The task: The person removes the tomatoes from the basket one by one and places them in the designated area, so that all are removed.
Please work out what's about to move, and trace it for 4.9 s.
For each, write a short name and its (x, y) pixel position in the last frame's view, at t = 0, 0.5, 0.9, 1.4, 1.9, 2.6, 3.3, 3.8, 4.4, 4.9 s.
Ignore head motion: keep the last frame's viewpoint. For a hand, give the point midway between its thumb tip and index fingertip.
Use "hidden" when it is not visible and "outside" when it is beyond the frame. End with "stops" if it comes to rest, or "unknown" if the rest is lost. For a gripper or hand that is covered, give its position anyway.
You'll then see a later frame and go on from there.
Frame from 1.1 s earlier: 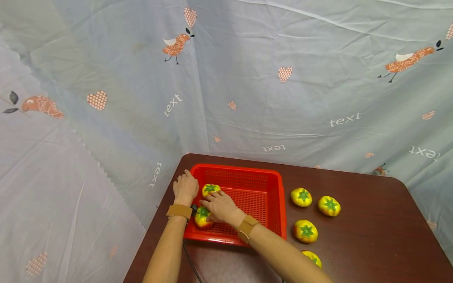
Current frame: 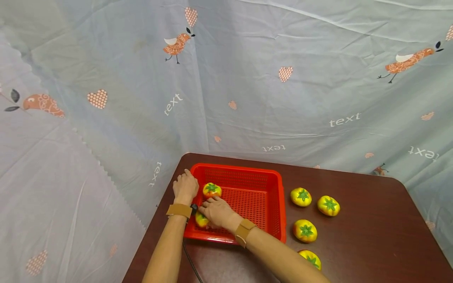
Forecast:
yellow-red tomato: (205, 219) (206, 214) (208, 207) (212, 202) (218, 195) (233, 186) (248, 179) (266, 175) (294, 175) (319, 184)
right hand: (194, 217) (195, 212) (198, 205) (201, 200) (207, 194) (221, 185) (235, 178) (252, 175) (281, 174) (307, 183)

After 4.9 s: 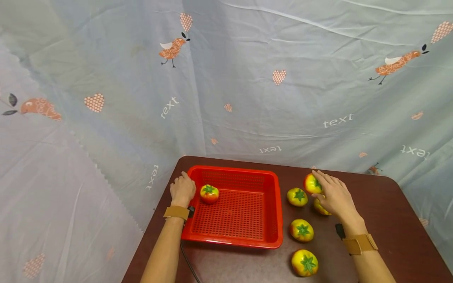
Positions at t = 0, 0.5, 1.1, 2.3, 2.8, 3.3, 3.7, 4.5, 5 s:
yellow-red tomato: (314, 184) (324, 205) (322, 224) (330, 229) stops
right hand: (302, 183) (312, 203) (309, 222) (317, 227) (318, 227) (317, 227) (316, 226) (316, 226) (320, 219)

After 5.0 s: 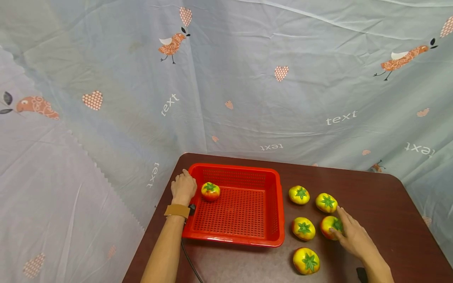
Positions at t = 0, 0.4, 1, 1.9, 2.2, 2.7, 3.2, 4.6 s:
right hand: (322, 217) (323, 206) (315, 188) (297, 177) (291, 174) (279, 169) (265, 167) (231, 174)

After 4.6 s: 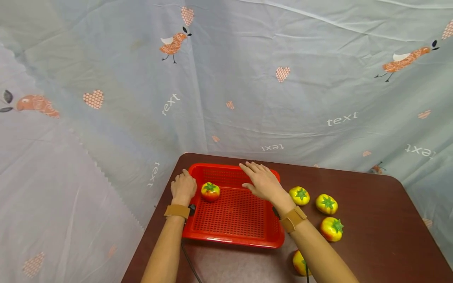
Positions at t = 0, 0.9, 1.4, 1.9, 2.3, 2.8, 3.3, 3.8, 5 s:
yellow-red tomato: (210, 192) (210, 192) (210, 192) (210, 192) (210, 191) (209, 191) (210, 191) (212, 189) (256, 165)
right hand: (232, 174) (213, 182) (205, 188) (200, 190) (196, 190) (195, 190) (196, 191) (197, 188) (243, 166)

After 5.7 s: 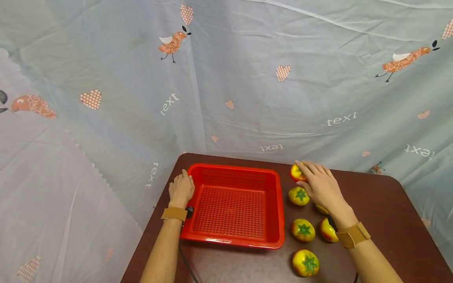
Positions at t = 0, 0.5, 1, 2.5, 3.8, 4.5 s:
yellow-red tomato: (300, 172) (323, 186) (339, 199) (334, 256) (333, 261) (334, 262)
right hand: (286, 172) (309, 186) (325, 199) (320, 254) (317, 260) (320, 250)

